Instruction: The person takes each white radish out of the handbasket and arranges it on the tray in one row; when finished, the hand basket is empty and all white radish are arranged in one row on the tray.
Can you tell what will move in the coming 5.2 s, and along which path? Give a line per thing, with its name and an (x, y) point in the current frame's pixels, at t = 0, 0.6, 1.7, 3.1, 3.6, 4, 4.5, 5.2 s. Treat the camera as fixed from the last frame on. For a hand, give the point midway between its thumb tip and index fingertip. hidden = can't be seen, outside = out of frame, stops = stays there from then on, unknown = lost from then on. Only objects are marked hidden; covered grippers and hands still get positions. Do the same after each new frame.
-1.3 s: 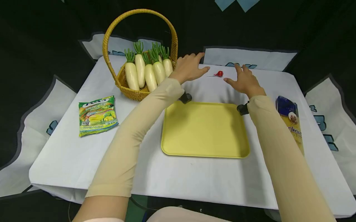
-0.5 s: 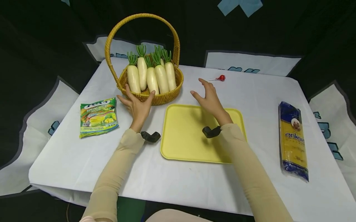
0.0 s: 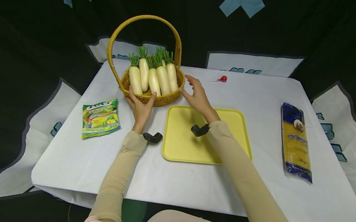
white radish with green top: (163, 78) (163, 78) (162, 75) (166, 74) (175, 76) (184, 106) (177, 131) (172, 136)
right hand: (178, 83) (165, 77) (155, 79) (168, 71) (178, 74) (186, 102) (176, 127) (172, 131)

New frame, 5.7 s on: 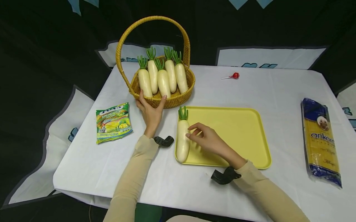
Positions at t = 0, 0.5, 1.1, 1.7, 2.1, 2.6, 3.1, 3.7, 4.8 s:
right hand: (183, 132) (185, 118) (175, 83) (173, 69) (175, 71) (173, 74) (173, 75) (172, 74) (173, 70)

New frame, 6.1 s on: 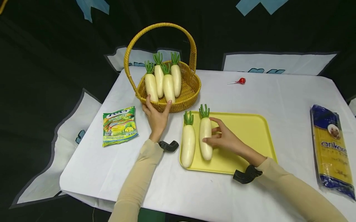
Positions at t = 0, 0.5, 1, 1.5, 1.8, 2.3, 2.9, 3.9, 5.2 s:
white radish with green top: (206, 136) (202, 145) stops
right hand: (202, 128) (198, 136) (199, 134) (200, 128) (201, 122) (203, 116) (188, 97) (164, 80) (166, 88)

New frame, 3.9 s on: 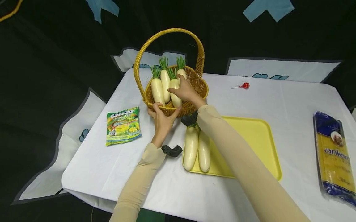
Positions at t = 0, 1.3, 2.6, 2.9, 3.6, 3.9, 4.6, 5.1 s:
white radish with green top: (175, 91) (175, 90) (180, 84) (187, 82) (219, 112) (225, 139) (222, 152) (223, 152)
right hand: (169, 82) (171, 90) (179, 79) (185, 77) (215, 106) (219, 131) (215, 143) (216, 142)

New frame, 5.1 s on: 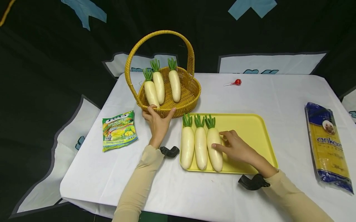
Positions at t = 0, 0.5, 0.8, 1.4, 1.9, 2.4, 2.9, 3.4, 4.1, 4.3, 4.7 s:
white radish with green top: (175, 84) (175, 84) (175, 84) (175, 84) (175, 84) (172, 84) (173, 84) (174, 84) (168, 86) (168, 83) (173, 84)
right hand: (212, 139) (210, 129) (211, 120) (200, 89) (182, 75) (175, 79) (174, 85) (173, 87) (169, 88) (169, 86) (177, 88)

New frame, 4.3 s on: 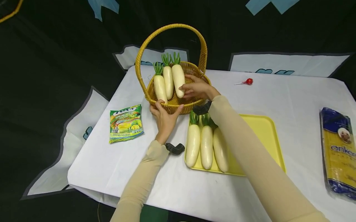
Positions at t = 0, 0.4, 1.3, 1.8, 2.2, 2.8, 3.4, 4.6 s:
white radish with green top: (179, 79) (185, 80) (237, 133) (235, 139) stops
right hand: (178, 82) (187, 84) (237, 136) (235, 142) (234, 143) (236, 138) (227, 121) (170, 78)

